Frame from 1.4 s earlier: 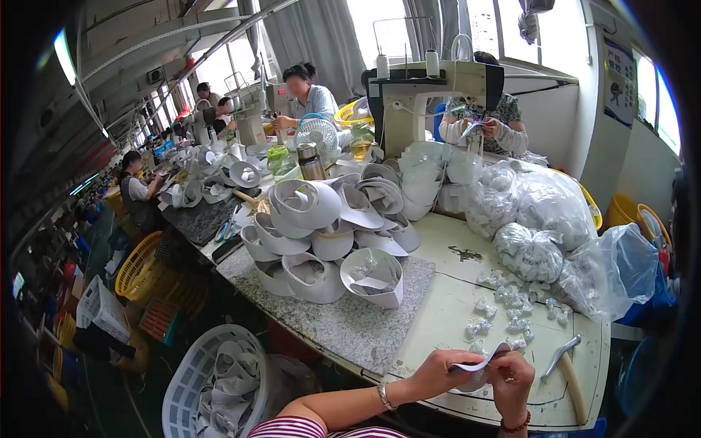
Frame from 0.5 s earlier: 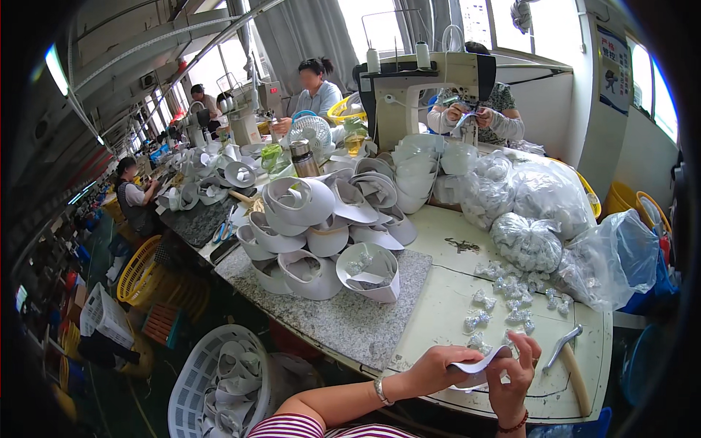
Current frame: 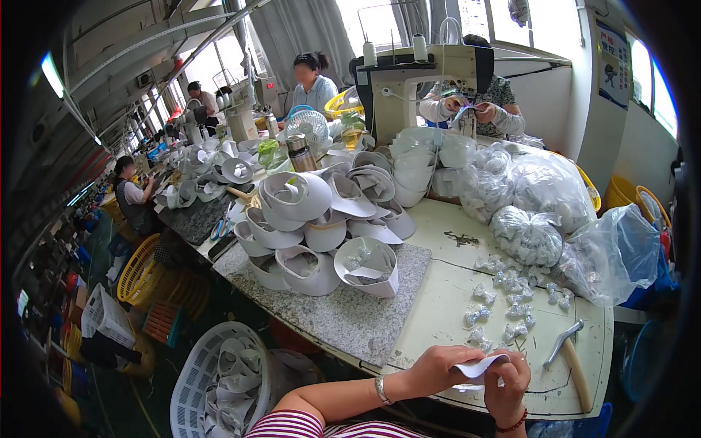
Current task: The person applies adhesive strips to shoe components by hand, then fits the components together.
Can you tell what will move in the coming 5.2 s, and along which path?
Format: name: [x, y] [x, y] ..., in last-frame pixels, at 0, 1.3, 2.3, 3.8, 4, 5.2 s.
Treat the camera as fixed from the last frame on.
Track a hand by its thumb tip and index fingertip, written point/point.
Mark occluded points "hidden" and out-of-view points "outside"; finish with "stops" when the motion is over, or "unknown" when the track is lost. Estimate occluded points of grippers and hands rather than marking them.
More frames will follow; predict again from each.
white shoe upper with bow: [478, 370] [483, 375] [477, 396] [476, 401] [477, 400] [484, 381]
left hand: [471, 373]/[482, 354] [475, 374]/[493, 360] [468, 397]/[479, 387] [467, 402]/[478, 388] [463, 402]/[482, 388] [477, 379]/[482, 371]
right hand: [491, 365]/[493, 369] [492, 374]/[495, 371] [476, 406]/[495, 408] [482, 412]/[495, 411] [481, 412]/[494, 410] [480, 389]/[488, 380]

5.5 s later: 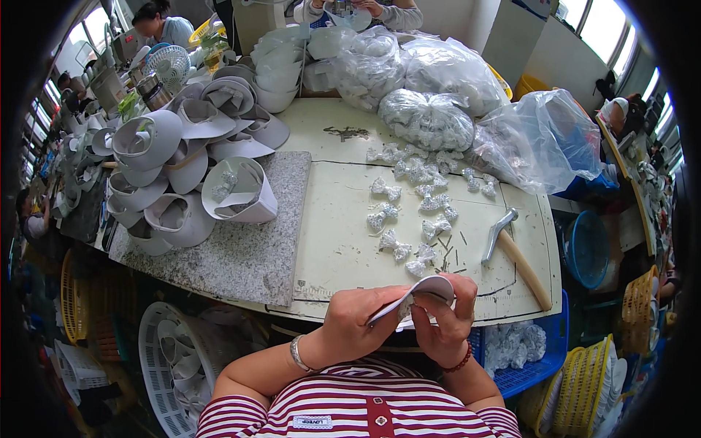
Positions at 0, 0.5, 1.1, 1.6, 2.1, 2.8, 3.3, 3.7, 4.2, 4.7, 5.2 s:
white shoe upper with bow: [412, 300] [411, 312] [389, 294] [264, 260] stops
left hand: [401, 307]/[407, 292] [403, 318]/[411, 295] [375, 300]/[384, 279] [269, 297]/[269, 287] [267, 304]/[265, 290] [268, 299]/[266, 285] [272, 301]/[268, 287] [273, 301]/[268, 285] [274, 305]/[270, 279] [275, 306]/[270, 279] [275, 297]/[275, 275]
right hand: [413, 304]/[419, 296] [411, 308]/[430, 281] [393, 294]/[399, 273] [303, 297]/[282, 288] [308, 308]/[286, 293] [306, 305]/[283, 286] [301, 306]/[280, 278] [300, 305]/[287, 284] [296, 308]/[279, 279] [303, 310]/[284, 284] [330, 308]/[307, 287]

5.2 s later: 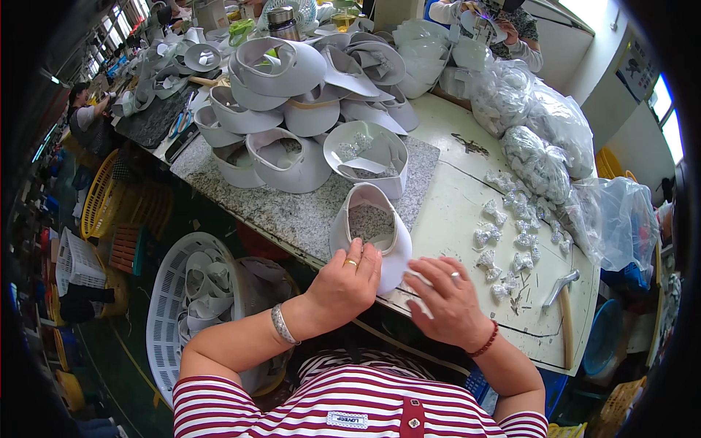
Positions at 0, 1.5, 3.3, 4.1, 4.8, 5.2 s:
wooden-handled hammer: [566, 312] [414, 260] [420, 275] [548, 271] [568, 303] [568, 303]
bunch of small sparkly bows: [501, 251] [501, 251] [501, 251] [501, 251] [501, 251] [521, 228]
left hand: [365, 275]/[375, 254] [362, 272]/[367, 231] [367, 275]/[368, 233] [369, 288]/[377, 258] [362, 281]/[370, 253] [365, 281]/[372, 254]
right hand: [418, 303]/[411, 276] [404, 277]/[413, 262] [417, 278]/[421, 269] [533, 274]/[537, 268] [509, 295]/[523, 272] [476, 238]/[480, 212]

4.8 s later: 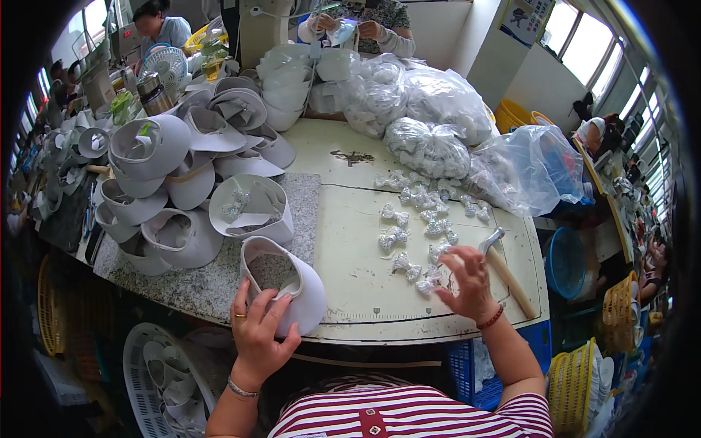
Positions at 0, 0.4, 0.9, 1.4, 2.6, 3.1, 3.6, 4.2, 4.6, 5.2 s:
white shoe upper with bow: [284, 285] [284, 284] [275, 291] [275, 297] [282, 283] [281, 286] [247, 307] stops
adhesive strip with tan backing: [188, 176] [188, 176] [188, 176] [188, 176] [204, 171] [218, 152] [328, 311] [286, 295] [274, 332] [245, 320]
bunch of small sparkly bows: [412, 247] [424, 222] [436, 205] [427, 218] stops
left hand: [291, 327]/[285, 299] [293, 325]/[288, 299] [281, 317]/[277, 305] [294, 319]/[287, 296] [266, 265]/[256, 238] [272, 264]/[258, 236] [311, 314]/[350, 284] [247, 270]/[271, 255] [219, 281]/[237, 267] [210, 325]/[231, 319]
right hand: [441, 284]/[446, 258] [388, 244]/[383, 219] [395, 230]/[395, 208] [328, 304]/[306, 294] [226, 175]/[227, 167] [320, 104]/[323, 128] [383, 309]/[375, 306] [393, 344]/[385, 341] [387, 368]/[372, 359] [279, 324]/[268, 307]

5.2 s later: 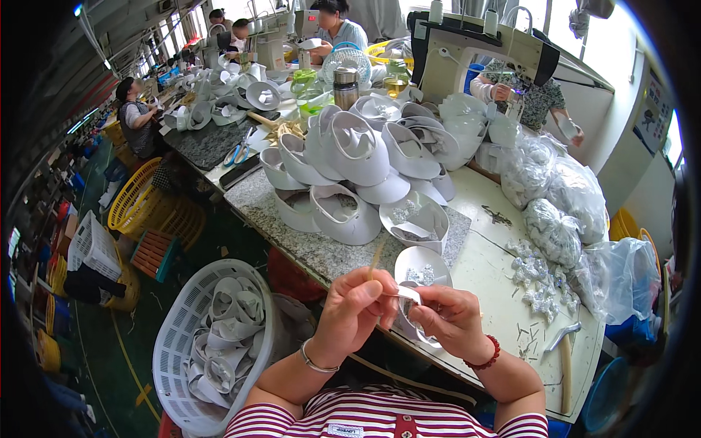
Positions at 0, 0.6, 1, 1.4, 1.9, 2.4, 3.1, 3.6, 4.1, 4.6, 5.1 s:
white shoe upper with bow: [423, 280] [423, 280] [423, 280] [423, 280] [423, 280] [423, 280] [423, 280] [423, 280] [425, 290] [446, 276] [464, 322]
adhesive strip with tan backing: [403, 293] [405, 303] [410, 304] [418, 302] [413, 310] [418, 319] [438, 327] [465, 349] [476, 342] [488, 345] [479, 354]
left hand: [373, 285]/[394, 288] [373, 287]/[389, 301] [380, 289]/[392, 305] [415, 302]/[405, 308] [426, 301]/[435, 311] [421, 305]/[432, 311] [430, 323]/[447, 324] [430, 343]/[441, 331] [398, 290]/[386, 289] [402, 298]/[416, 273] [447, 329]/[459, 302]
right hand: [413, 312]/[410, 296] [410, 315]/[411, 294] [415, 308]/[415, 301] [422, 299]/[422, 293] [435, 299]/[420, 293] [438, 307]/[429, 306] [454, 314]/[450, 287] [479, 311]/[467, 295] [474, 305]/[463, 291] [488, 315]/[480, 309] [477, 320]/[470, 314]

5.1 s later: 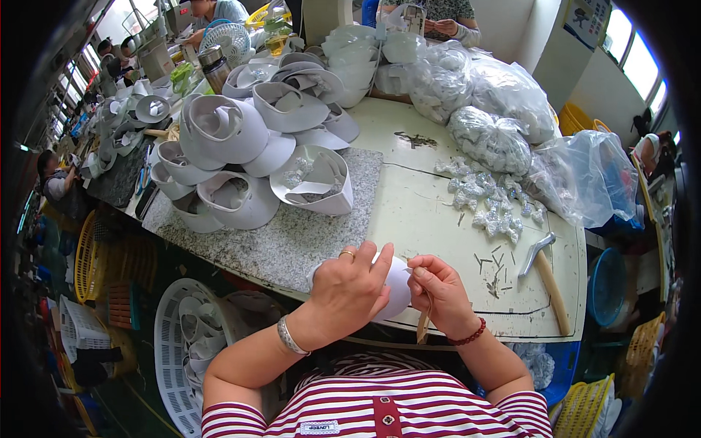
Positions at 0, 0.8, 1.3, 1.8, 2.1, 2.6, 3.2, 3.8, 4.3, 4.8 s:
white shoe upper with bow: [386, 287] [362, 308] [364, 324] [364, 325] [360, 330] [279, 327] hidden hidden hidden hidden
white shoe upper with bow: [312, 180] [312, 180] [312, 180] [312, 180] [312, 180] [312, 180] [312, 180] [339, 242] [336, 234] [336, 234]
adhesive strip with tan backing: [424, 315] [413, 314] [405, 326] [402, 323] [389, 323] hidden hidden [421, 314] [421, 315] [433, 310]
left hand: [386, 288]/[387, 254] [362, 299]/[363, 285] [364, 321]/[371, 305] [376, 322]/[376, 305] [377, 323]/[376, 309] [295, 311]/[284, 306] [217, 291]/[197, 273] [344, 291]/[355, 279] [393, 272]/[395, 260] [395, 276]/[391, 272]
right hand: [419, 267]/[408, 263] [413, 304]/[397, 290] [386, 319]/[389, 327] [381, 322]/[391, 330] [384, 326]/[394, 328] [390, 364]/[400, 359] [374, 324]/[376, 327] [421, 271]/[411, 267] [398, 275]/[395, 260] [414, 275]/[408, 237]

